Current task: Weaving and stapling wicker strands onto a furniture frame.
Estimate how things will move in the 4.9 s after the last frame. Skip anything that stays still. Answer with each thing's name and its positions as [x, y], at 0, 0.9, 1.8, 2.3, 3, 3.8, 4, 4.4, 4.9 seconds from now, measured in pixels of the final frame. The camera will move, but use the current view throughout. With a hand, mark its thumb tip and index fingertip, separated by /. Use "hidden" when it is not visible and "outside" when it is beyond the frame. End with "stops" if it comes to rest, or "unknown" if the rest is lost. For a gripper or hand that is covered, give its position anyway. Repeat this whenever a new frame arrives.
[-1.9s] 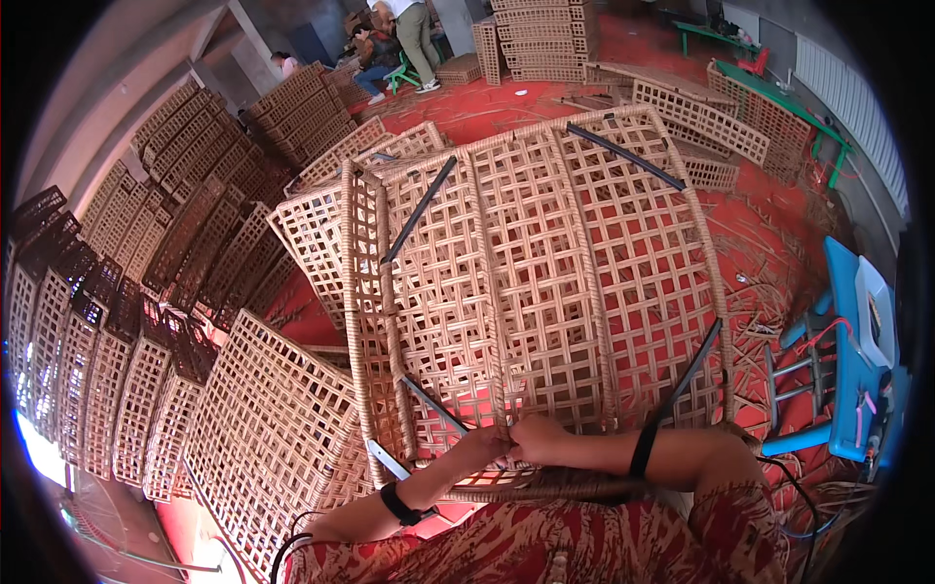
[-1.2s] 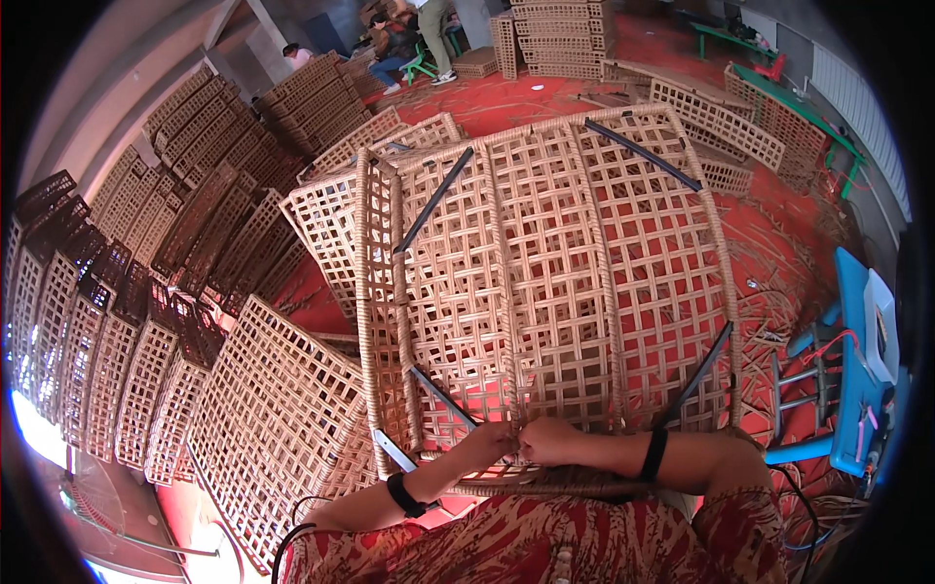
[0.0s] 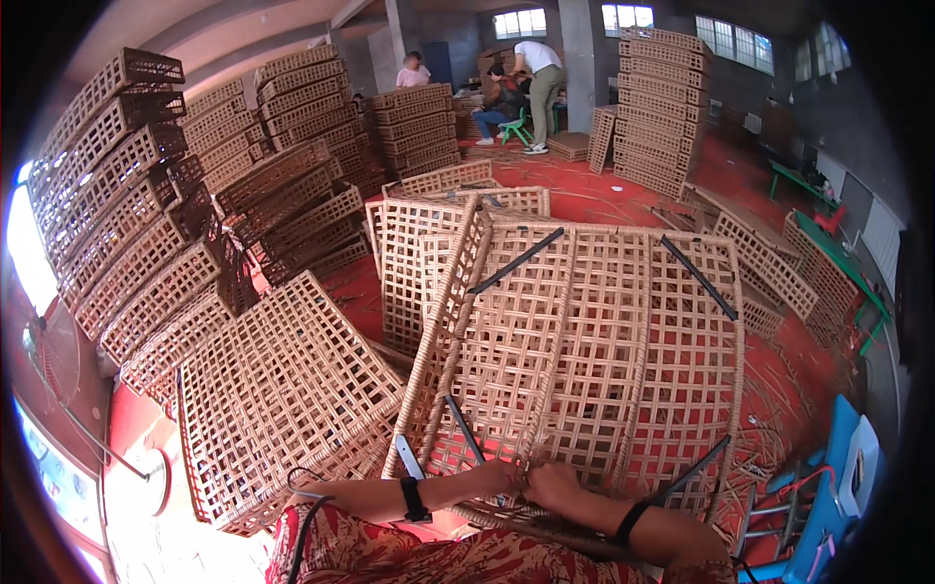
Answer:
left hand: [516, 495]/[518, 489] [512, 497]/[518, 490] [512, 495]/[514, 491] [509, 494]/[512, 491] [510, 498]/[510, 488] [507, 500]/[502, 485] [505, 501]/[498, 486] [518, 494]/[520, 485] [518, 492]/[517, 480]
right hand: [524, 491]/[539, 485] [530, 482]/[539, 479] [528, 490]/[534, 471] [525, 476]/[532, 465] [534, 488]/[538, 479] [643, 508]/[576, 507] [603, 529]/[570, 535] [651, 408]/[645, 354] [703, 480]/[703, 466]

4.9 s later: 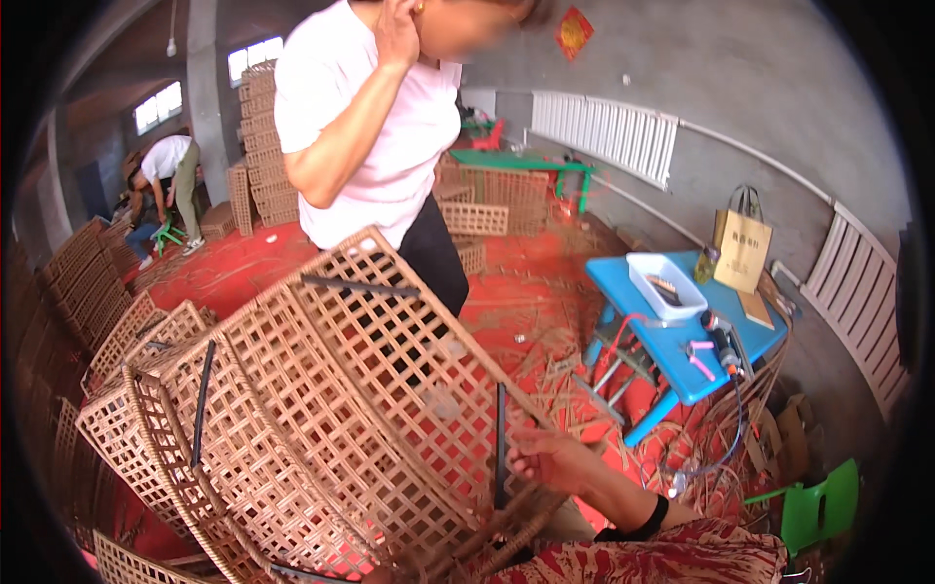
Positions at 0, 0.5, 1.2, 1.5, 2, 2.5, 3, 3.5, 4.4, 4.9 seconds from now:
woven wicker frame with black corner braces: [321, 431] [337, 425] [336, 427] [341, 423] [323, 439] [322, 434] [322, 424] hidden hidden [322, 429]
left hand: [405, 570]/[393, 563] [401, 581]/[390, 577] outside/[386, 579] [402, 580]/[386, 583] [402, 578]/[392, 576] [405, 576]/[394, 571] [397, 569]/[383, 567] unknown
right hand: [526, 441]/[514, 427] [532, 414]/[520, 375] [524, 362]/[503, 333] [514, 331]/[493, 309] [430, 358]/[402, 333] [391, 452]/[354, 424] [395, 521]/[362, 502] [398, 549]/[370, 538] [347, 491]/[324, 454] [365, 541]/[343, 533]

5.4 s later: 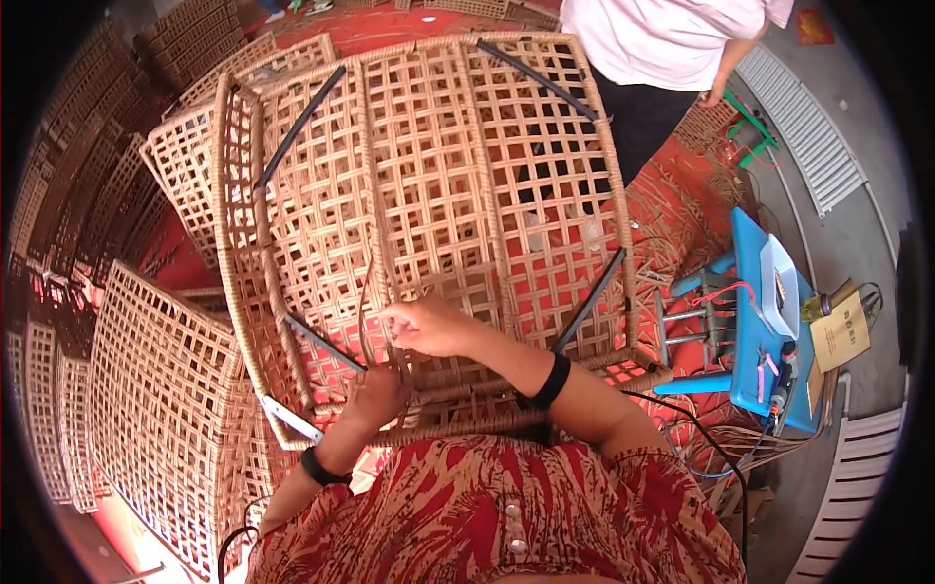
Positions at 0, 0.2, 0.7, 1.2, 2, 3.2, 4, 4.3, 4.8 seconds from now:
woven wicker frame with black corner braces: [416, 226] [407, 226] [412, 212] [407, 215] [406, 215] [410, 211] [416, 207] [411, 206] [404, 210]
left hand: [406, 388]/[395, 385] [403, 387]/[394, 388] [402, 386]/[390, 379] [406, 382]/[393, 376] [411, 377]/[398, 372] [413, 383]/[400, 377] [411, 404]/[399, 396] [407, 415]/[394, 410] [405, 414]/[393, 408]
right hand: [402, 338]/[388, 318] [420, 299]/[412, 273] [410, 330]/[412, 331] [399, 358]/[405, 359] [387, 376]/[389, 380] [378, 322]/[384, 326] [382, 322]/[390, 328] [391, 380]/[395, 372] [401, 394]/[401, 384]

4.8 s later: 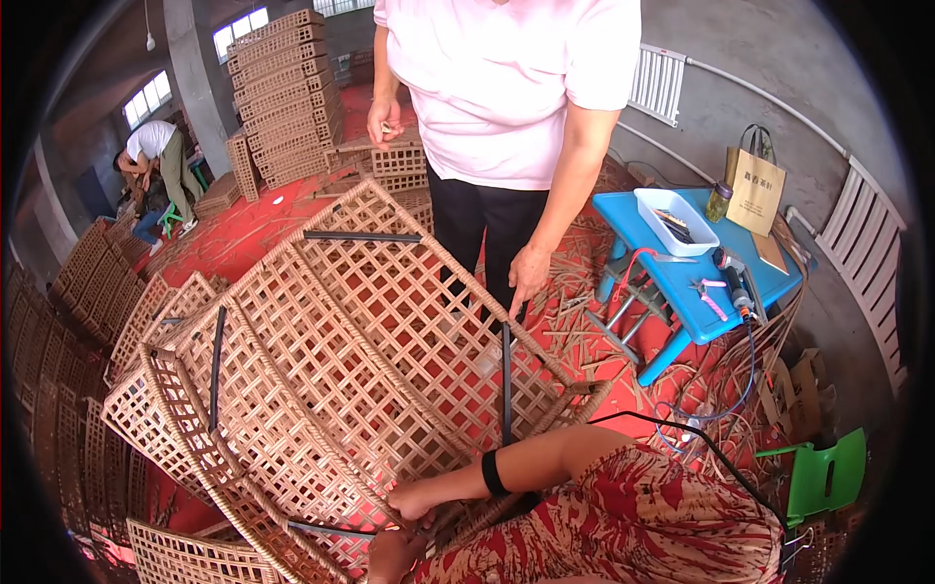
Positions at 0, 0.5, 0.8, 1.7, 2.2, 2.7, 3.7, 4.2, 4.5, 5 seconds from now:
woven wicker frame with black corner braces: [330, 384] [337, 379] [334, 380] [331, 385] [336, 388] [336, 389] [347, 408] [375, 444] [370, 433] [359, 417]
thin flat wicker strand: hidden hidden hidden hidden hidden hidden hidden [437, 532] [411, 544] [453, 498]
left hand: [425, 540]/[413, 540] [426, 537]/[416, 537] [429, 534]/[420, 533] [436, 539]/[429, 543] [434, 540]/[431, 550] [434, 536]/[431, 546] [396, 536]/[398, 536] outside [435, 565]/[442, 559] [436, 564]/[438, 557]
right hand: [413, 526]/[410, 518] [411, 524]/[409, 520] [407, 530]/[418, 521] [416, 525]/[411, 521] [422, 525]/[415, 523] [422, 528]/[416, 524] [432, 529]/[423, 524] [431, 521]/[420, 525] [429, 518]/[420, 521] [439, 519]/[424, 528]

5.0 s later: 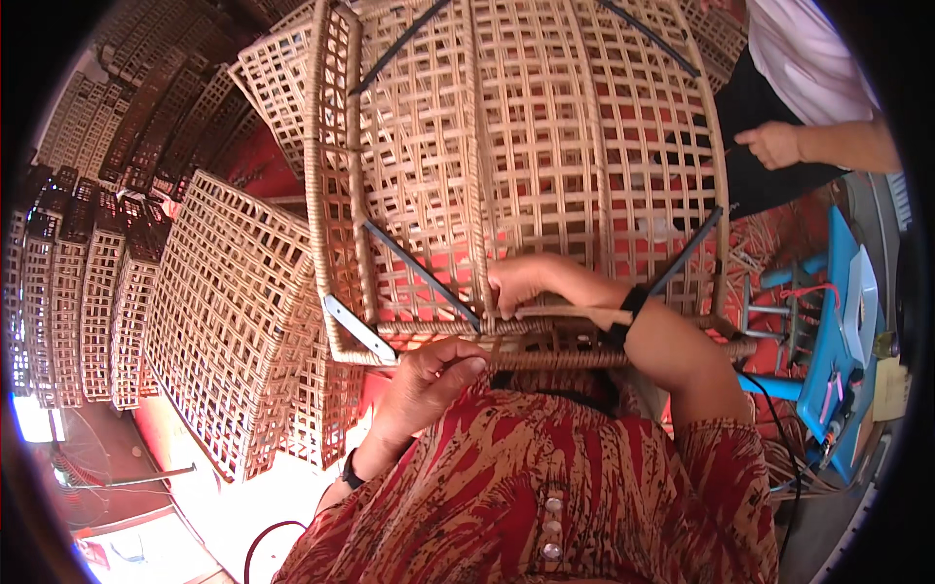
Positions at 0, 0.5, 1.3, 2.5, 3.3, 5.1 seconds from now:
woven wicker frame with black corner braces: [514, 168] [520, 151] [516, 130] [512, 146] [514, 132] [518, 129]
left hand: [477, 363]/[484, 357] [486, 341]/[482, 332] [486, 334]/[482, 328] [481, 334]/[481, 328] unknown

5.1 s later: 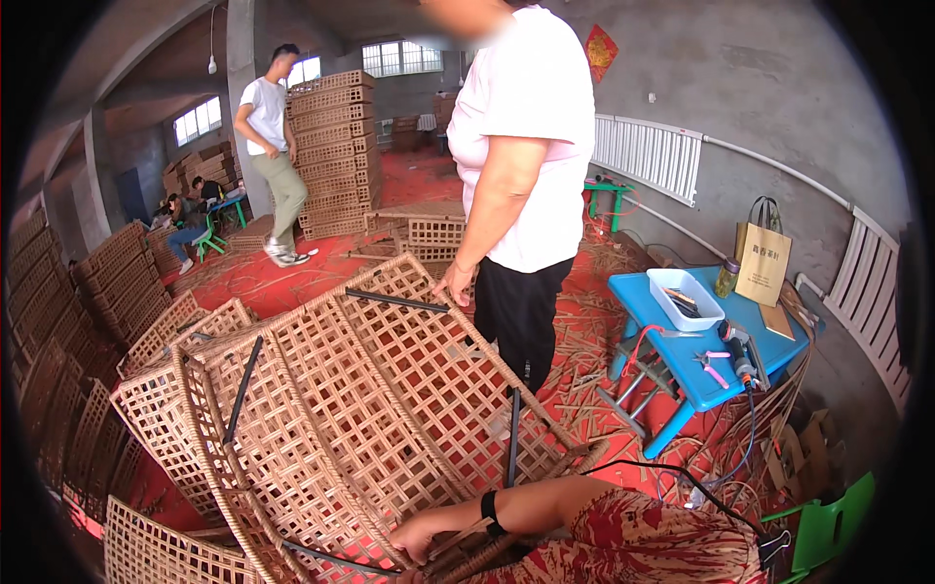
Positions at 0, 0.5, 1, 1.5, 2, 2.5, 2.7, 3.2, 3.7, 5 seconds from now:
woven wicker frame with black corner braces: [354, 426] [351, 431] [355, 441] [343, 431] [340, 440] [338, 438] [344, 439] [355, 466] [362, 491] [345, 467]
thin flat wicker strand: [459, 534] [459, 538] [474, 534] [464, 523] [458, 527] [430, 548] [436, 549] [458, 519] stops
right hand: [429, 563]/[413, 564] [431, 562]/[414, 565] [431, 561]/[414, 562] [418, 555]/[409, 550] [417, 560]/[406, 556] [401, 576]/[391, 577] [405, 575]/[392, 576] [415, 560]/[405, 560] stops

